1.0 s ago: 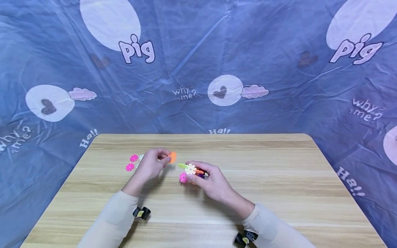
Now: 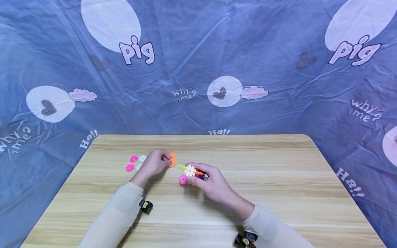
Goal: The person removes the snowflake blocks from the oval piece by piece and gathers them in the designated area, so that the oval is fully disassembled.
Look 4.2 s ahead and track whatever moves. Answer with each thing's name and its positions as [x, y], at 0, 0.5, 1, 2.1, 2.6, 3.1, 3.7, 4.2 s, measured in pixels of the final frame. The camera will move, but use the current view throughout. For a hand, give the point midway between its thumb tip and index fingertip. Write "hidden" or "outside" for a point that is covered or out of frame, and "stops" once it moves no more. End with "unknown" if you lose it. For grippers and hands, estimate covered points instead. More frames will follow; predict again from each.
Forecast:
left hand: [173, 163] [174, 164] [174, 161] [177, 161] [179, 163] [187, 166] [188, 167] [184, 166]
right hand: [189, 174] [189, 173] [191, 171] [190, 166] stops

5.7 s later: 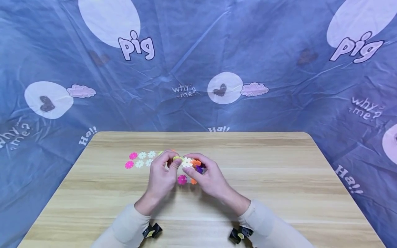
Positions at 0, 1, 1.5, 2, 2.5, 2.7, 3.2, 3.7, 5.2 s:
lime green snowflake block: [177, 158] [177, 157] [177, 157] [177, 157] [177, 154] [177, 152] [178, 150] [179, 151] [182, 151]
left hand: [185, 162] [184, 160] [182, 160] [179, 155] [180, 151] [179, 150] [178, 149] [179, 151] [183, 150]

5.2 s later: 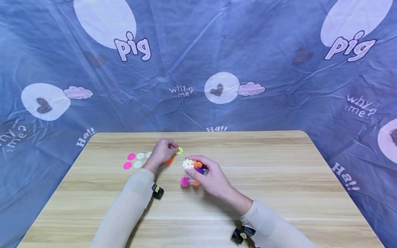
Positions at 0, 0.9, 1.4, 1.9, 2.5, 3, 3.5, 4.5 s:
white snowflake block: [188, 164] [187, 165] [188, 165] [189, 163] [187, 163] [188, 163] [186, 165] [179, 163]
orange snowflake block: [197, 165] [196, 165] [197, 165] [198, 163] [197, 164] [197, 163] [195, 165] [188, 163]
left hand: [181, 150] [181, 150] [180, 148] [180, 151] [179, 158] [181, 162] [183, 166] [179, 166]

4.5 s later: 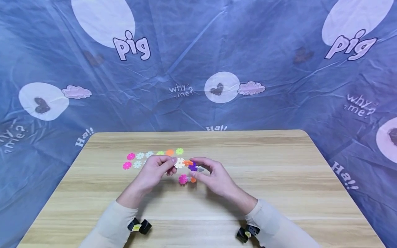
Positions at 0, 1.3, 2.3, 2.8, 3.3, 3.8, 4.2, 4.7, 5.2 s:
left hand: [179, 166] [183, 165] [182, 166] [180, 162] [176, 160] [177, 157] [179, 156] stops

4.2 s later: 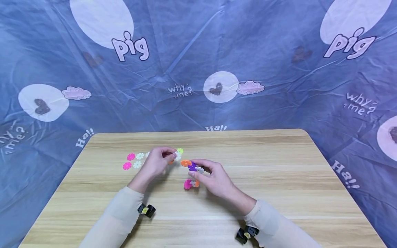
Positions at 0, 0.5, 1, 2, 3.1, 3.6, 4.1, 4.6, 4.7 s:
left hand: [178, 156] [179, 157] [180, 158] [177, 155] [184, 166] [186, 168] [186, 163] [192, 163] [193, 163]

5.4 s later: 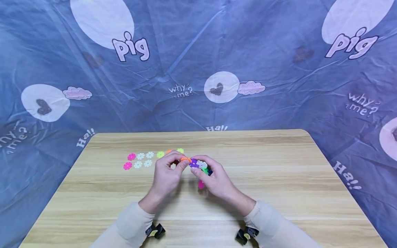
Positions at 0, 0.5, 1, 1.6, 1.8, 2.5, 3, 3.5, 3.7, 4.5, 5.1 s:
orange snowflake block: [185, 159] [184, 159] [184, 158] [184, 158] [183, 156] [185, 150] [186, 147] [188, 147] [189, 147] [190, 150] [190, 151]
left hand: [193, 162] [192, 162] [192, 162] [189, 160] [187, 158] [188, 150] [188, 147] [190, 146] [190, 146] [192, 149] [192, 150]

